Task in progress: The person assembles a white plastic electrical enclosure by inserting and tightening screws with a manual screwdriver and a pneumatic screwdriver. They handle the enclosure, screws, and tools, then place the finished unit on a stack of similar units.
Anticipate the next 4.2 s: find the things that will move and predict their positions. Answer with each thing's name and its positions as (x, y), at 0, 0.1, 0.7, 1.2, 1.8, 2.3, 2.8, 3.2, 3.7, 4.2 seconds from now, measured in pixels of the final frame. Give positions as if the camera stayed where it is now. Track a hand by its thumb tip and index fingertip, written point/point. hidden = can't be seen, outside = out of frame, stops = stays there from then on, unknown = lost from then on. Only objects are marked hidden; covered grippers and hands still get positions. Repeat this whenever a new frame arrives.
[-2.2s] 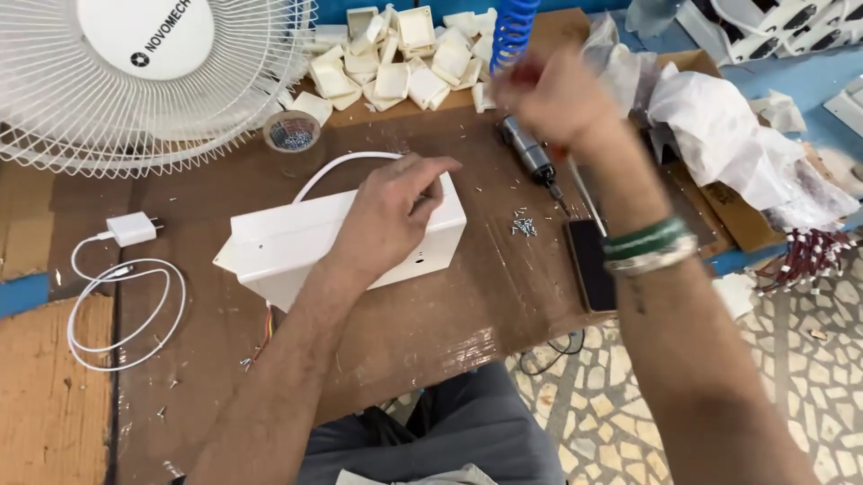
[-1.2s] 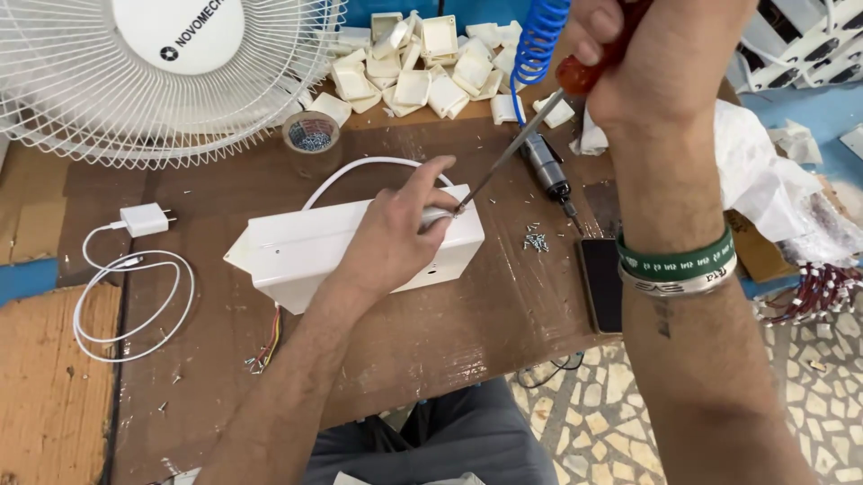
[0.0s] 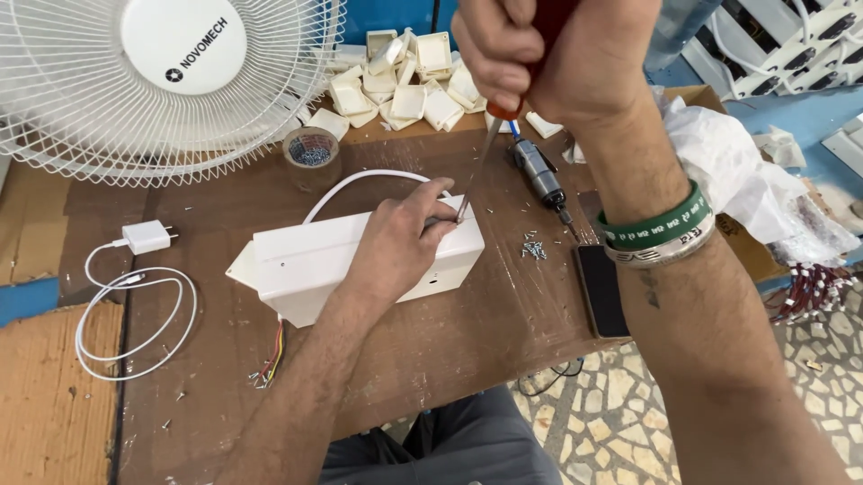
red-handled screwdriver: (502, 115) (498, 118) (508, 122) (496, 115) (483, 97) (483, 108) (522, 102) (512, 117) (473, 247) (468, 211)
left hand: (446, 227)/(448, 183) (447, 229)/(451, 181) (456, 229)/(464, 203) (457, 224)/(459, 208) (456, 233)/(453, 211) (454, 226)/(449, 198) (451, 214)/(443, 182) (377, 184)/(372, 165) (378, 183)/(372, 164) (398, 183)/(388, 174)
right hand: outside/(539, 19) outside/(527, 25) outside/(597, 20) outside/(518, 29) outside/(486, 19) (511, 45)/(493, 67) (504, 61)/(499, 59) (479, 110)/(492, 94) (481, 268)/(488, 249) (530, 244)/(526, 236)

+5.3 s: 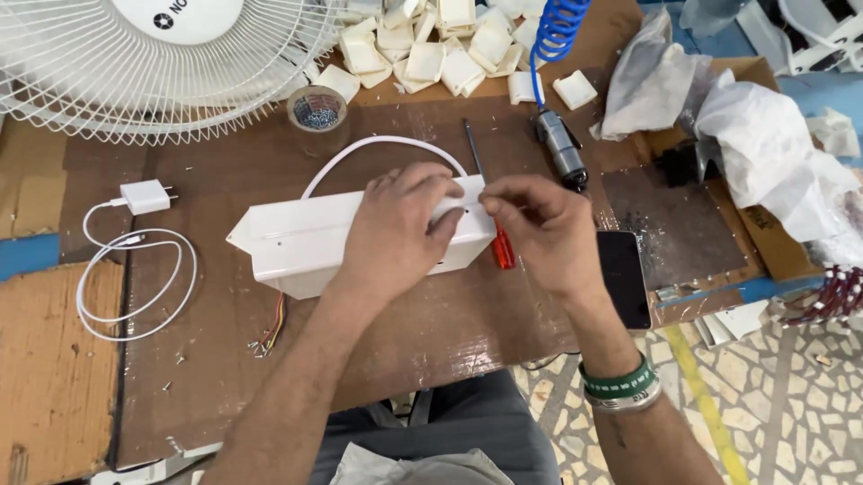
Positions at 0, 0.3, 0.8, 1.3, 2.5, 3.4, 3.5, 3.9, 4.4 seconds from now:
small metal screw: (480, 201) (467, 210) (461, 208) (459, 204) (459, 211) (465, 208) stops
left hand: (455, 220)/(457, 197) (456, 220)/(454, 199) (456, 217)/(455, 196) (452, 218)/(454, 195) (451, 216)/(454, 196) (458, 218)/(461, 195) (464, 232)/(460, 189) (468, 253)/(455, 180) (470, 257)/(455, 181)
right hand: (484, 210)/(486, 192) (477, 221)/(468, 209) (483, 218)/(468, 211) (484, 215)/(470, 213) (472, 221)/(468, 209) (483, 217)/(473, 206) stops

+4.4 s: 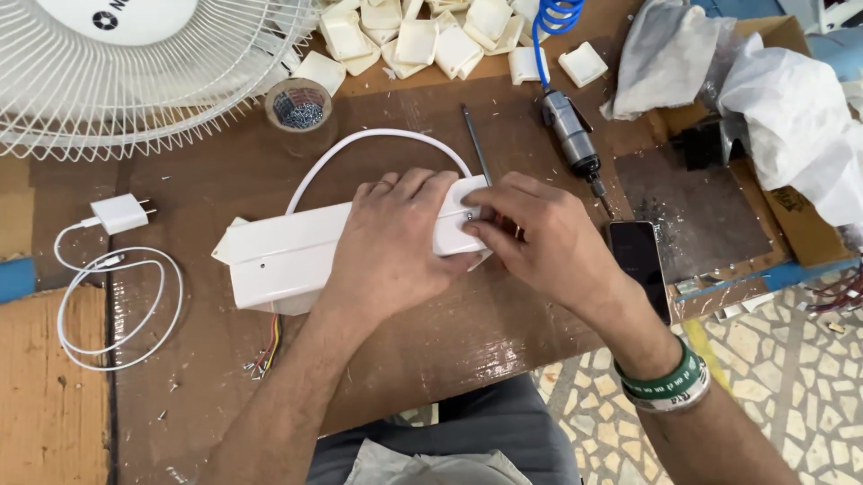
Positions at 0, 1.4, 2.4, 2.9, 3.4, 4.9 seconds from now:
white plastic enclosure: (357, 248) (367, 224) (362, 223) (358, 224) (358, 228) (359, 233)
left hand: (472, 265)/(452, 180) (184, 201)/(259, 210) (167, 200)/(240, 213) (192, 202)/(252, 207) (221, 207)/(260, 206) (479, 244)/(435, 175)
right hand: (475, 225)/(468, 208) (527, 116)/(446, 154) (477, 198)/(451, 144) (491, 159)/(458, 164) (478, 158)/(459, 165) (539, 193)/(543, 194)

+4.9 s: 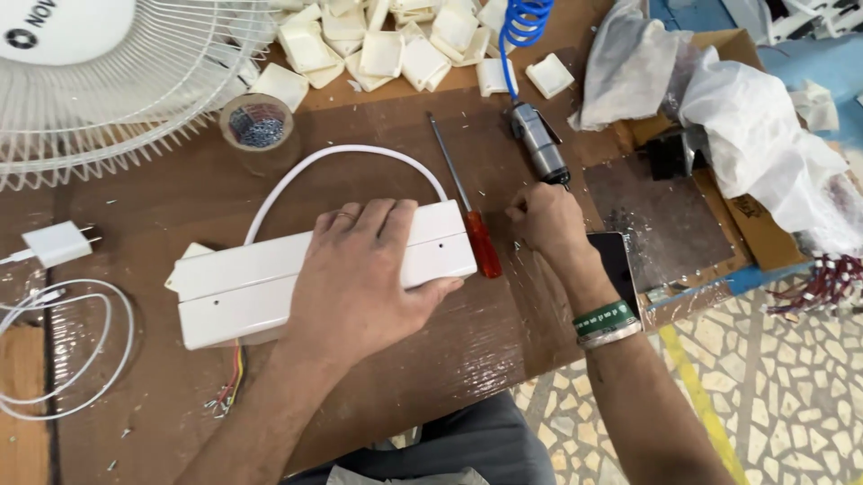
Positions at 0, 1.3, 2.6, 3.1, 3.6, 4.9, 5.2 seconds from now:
right hand: (517, 214)/(521, 215) (459, 253)/(444, 241) (455, 250)/(451, 236) (459, 243)/(451, 236) (458, 242)/(450, 232) (494, 224)/(493, 198) (490, 260)/(497, 229)

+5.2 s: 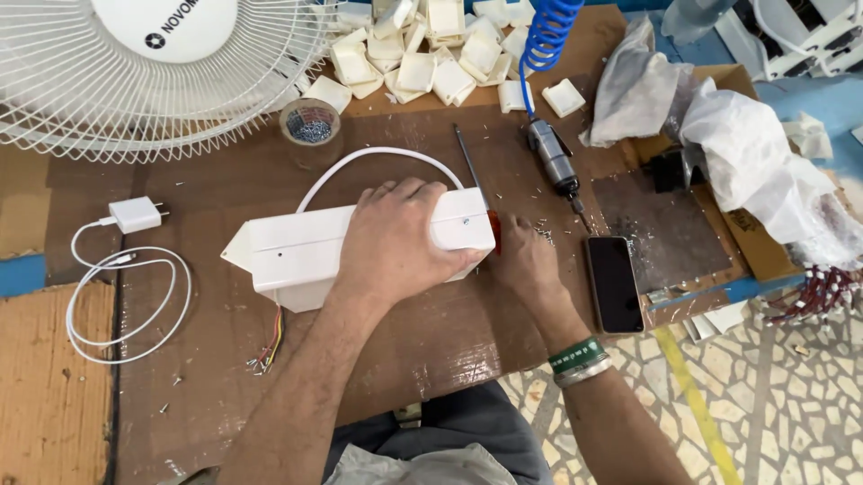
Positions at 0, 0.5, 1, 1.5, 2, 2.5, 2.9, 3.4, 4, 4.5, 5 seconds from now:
white plastic enclosure: (369, 247) (370, 245) (370, 245) (369, 244) (374, 241) (366, 239) (374, 228) (365, 231) (388, 236) (365, 247) (392, 236)
red-handled screwdriver: (484, 199) (656, 137) (628, 72) (614, 61) (593, 75) (647, 76) (616, 97) outside outside (354, 194) (453, 87)
small metal screw: (465, 221) (465, 221) (464, 214) (463, 218) (464, 215) (461, 210) (464, 199) (456, 199) hidden hidden hidden
left hand: (473, 258)/(444, 195) (474, 250)/(438, 201) (475, 251)/(438, 196) (473, 251)/(435, 200) (474, 247)/(439, 192) (472, 252)/(441, 197) (483, 233)/(456, 169) (477, 222)/(453, 181) (487, 209)/(467, 208) (466, 221)/(458, 209) (486, 210)/(464, 204)
right hand: (499, 254)/(507, 226) (735, 28)/(726, 7) outside/(700, 7) outside/(678, 14) outside/(680, 10) (781, 11)/(686, 36) outside/(653, 14) outside outside (259, 258)/(245, 229) (393, 81)/(418, 73)

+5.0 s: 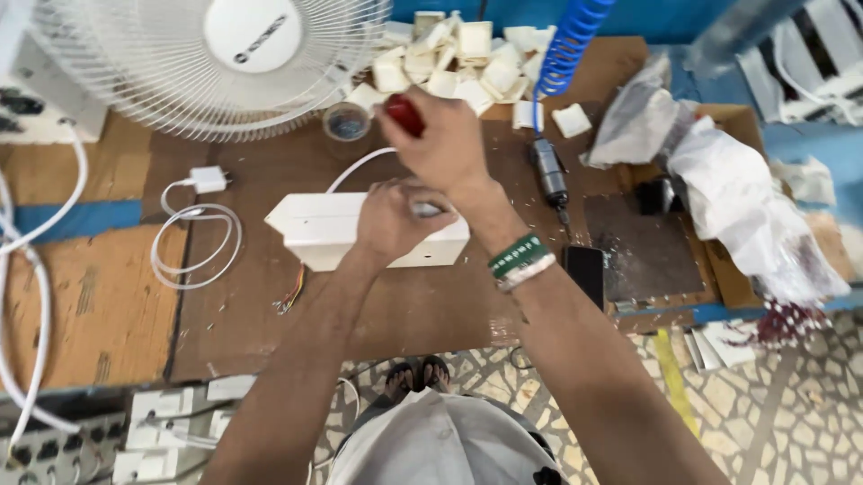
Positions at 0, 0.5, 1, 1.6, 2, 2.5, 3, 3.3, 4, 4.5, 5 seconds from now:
white plastic enclosure: (375, 229) (365, 229) (362, 230) (364, 229) (364, 226) (364, 226) (358, 230) stops
red-handled screwdriver: (411, 132) (523, 183) (474, 132) (469, 126) (462, 132) (467, 124) (446, 121) (464, 138) (438, 131) (398, 117) (380, 114)
right hand: (377, 121)/(395, 116) (502, 103)/(506, 140) (541, 31)/(491, 73) (520, 16)/(481, 82) (514, 47)/(466, 95) (527, 44)/(479, 84) (459, 54)/(449, 60) (510, 116)/(494, 109) outside/(468, 88) (354, 27)/(377, 91) (348, 31)/(365, 70)

